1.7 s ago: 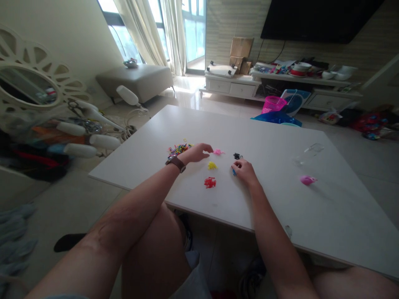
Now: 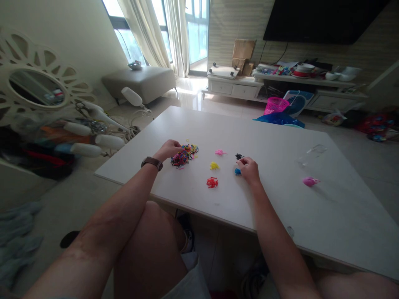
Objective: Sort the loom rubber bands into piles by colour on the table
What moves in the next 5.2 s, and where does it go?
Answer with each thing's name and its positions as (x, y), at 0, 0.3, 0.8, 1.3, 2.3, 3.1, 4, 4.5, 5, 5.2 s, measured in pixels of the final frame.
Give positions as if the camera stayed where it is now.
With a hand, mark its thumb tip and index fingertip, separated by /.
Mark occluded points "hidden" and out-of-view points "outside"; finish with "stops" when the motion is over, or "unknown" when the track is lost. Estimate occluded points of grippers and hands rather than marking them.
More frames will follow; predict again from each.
red loom band: hidden hidden hidden (202, 152) (222, 162) (214, 177) hidden hidden hidden hidden
dark teal loom band: hidden hidden hidden hidden hidden (214, 159) (228, 156) (229, 157) (243, 155) (242, 156)
pink loom band: hidden hidden hidden hidden hidden hidden (213, 154) (219, 151) (208, 147) (207, 150)
left hand: (185, 151)/(182, 152) (186, 150)/(184, 148) (186, 150)/(187, 149) (202, 152)/(201, 153) (221, 160)/(220, 163) (214, 157)/(214, 158) (213, 157)/(213, 155) (219, 154)/(221, 152) (207, 148)/(209, 148) (208, 150)/(208, 149)
right hand: (239, 161)/(238, 164) (239, 161)/(238, 164) (239, 161)/(238, 164) (234, 161)/(234, 164) (224, 164)/(224, 165) (216, 175)/(214, 174) (230, 161)/(226, 161) (231, 161)/(228, 161) (241, 156)/(242, 159) (240, 157)/(242, 159)

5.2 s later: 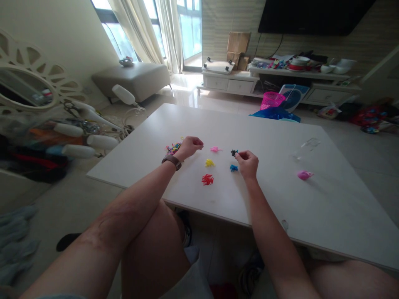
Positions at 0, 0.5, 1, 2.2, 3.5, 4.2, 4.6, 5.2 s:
dark teal loom band: (238, 152) (238, 153) (239, 153) (234, 164) hidden hidden hidden hidden
pink loom band: (202, 148) (211, 150) (211, 148) hidden hidden hidden hidden hidden
left hand: (203, 147)/(204, 146) (211, 151)/(212, 150) (211, 147)/(210, 146) (184, 148)/(184, 147) (187, 155)/(189, 153) (188, 156)/(191, 157) (187, 151)/(190, 152) (188, 155)/(192, 152)
right hand: (236, 153)/(237, 155) (237, 153)/(238, 156) (237, 153)/(239, 154) (236, 162)/(234, 165) (238, 155)/(236, 159) stops

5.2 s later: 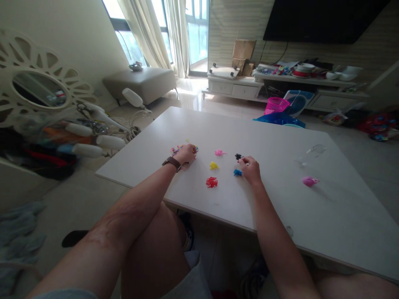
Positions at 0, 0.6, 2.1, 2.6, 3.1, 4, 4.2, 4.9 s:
pink loom band: hidden (195, 158) (198, 157) (213, 153) (217, 151) hidden hidden hidden
yellow loom band: hidden hidden hidden hidden hidden (224, 156) (224, 157) (217, 165)
left hand: (192, 157)/(196, 154) (194, 156)/(197, 156) (198, 156)/(200, 157) (215, 153)/(215, 152) (217, 151)/(217, 150) (224, 158)/(225, 154) (224, 159)/(224, 155) (217, 153)/(218, 150)
right hand: (240, 160)/(239, 163) (241, 159)/(239, 163) (239, 160)/(238, 164) (240, 160)/(239, 164) (239, 160)/(238, 163) (226, 165)/(223, 157) (226, 165)/(223, 159) (219, 171)/(215, 165)

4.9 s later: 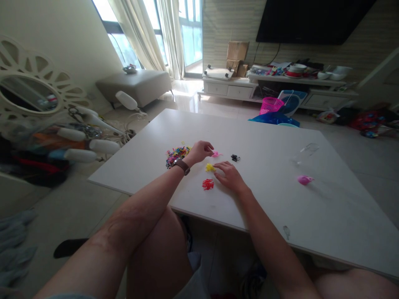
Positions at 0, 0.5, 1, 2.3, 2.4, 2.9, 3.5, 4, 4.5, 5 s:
black loom band: hidden hidden hidden (215, 159) (216, 160) (236, 158) hidden hidden hidden hidden
left hand: (213, 155)/(214, 151) (213, 157)/(215, 153) (213, 156)/(215, 155) (216, 160)/(218, 157) (216, 161)/(218, 158) (211, 157)/(212, 156) (195, 154)/(196, 153) (179, 151)/(179, 149) (174, 161)/(173, 159) (173, 163)/(172, 161)
right hand: (215, 173)/(211, 167) (217, 171)/(213, 165) (214, 175)/(209, 168) (218, 169)/(213, 162) (217, 169)/(212, 163) (238, 162)/(235, 159) (230, 171)/(229, 171) (230, 167)/(230, 167) stops

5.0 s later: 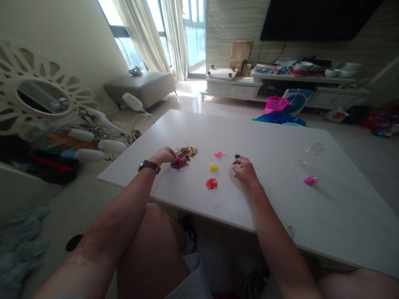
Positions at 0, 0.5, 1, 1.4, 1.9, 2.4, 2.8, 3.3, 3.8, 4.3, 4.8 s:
yellow loom band: hidden hidden hidden hidden (205, 162) (215, 168) (216, 168) (216, 167) (215, 167) (214, 167) hidden
red loom band: hidden hidden hidden hidden hidden hidden hidden (219, 168) (220, 168) (219, 168) (213, 179)
left hand: (177, 163)/(176, 161) (177, 159)/(176, 158) (178, 155)/(177, 156) (180, 157)/(179, 156) (201, 163)/(202, 163) (213, 167)/(214, 167) (215, 168)/(216, 167) (216, 168)/(216, 167) (214, 167)/(215, 167) (211, 167)/(212, 168) (196, 151)/(194, 154)
right hand: (233, 165)/(232, 166) (233, 165)/(232, 166) (234, 165)/(233, 166) (234, 165)/(232, 166) (226, 166)/(225, 168) (217, 171)/(217, 170) (217, 170)/(217, 171) (219, 170)/(220, 172) (220, 168)/(220, 171) (220, 169)/(220, 172) (215, 181)/(215, 183)

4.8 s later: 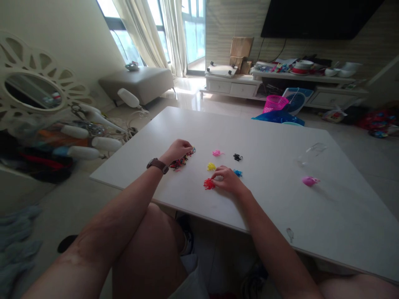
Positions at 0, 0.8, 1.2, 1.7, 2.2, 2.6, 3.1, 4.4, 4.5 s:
left hand: (194, 149)/(192, 153) (181, 161)/(182, 161) (183, 156)/(181, 156) (183, 154)/(184, 155) (183, 157)/(184, 157) (184, 156)/(185, 156) (181, 155)/(183, 156) (198, 157)/(197, 156) (198, 157)/(198, 157)

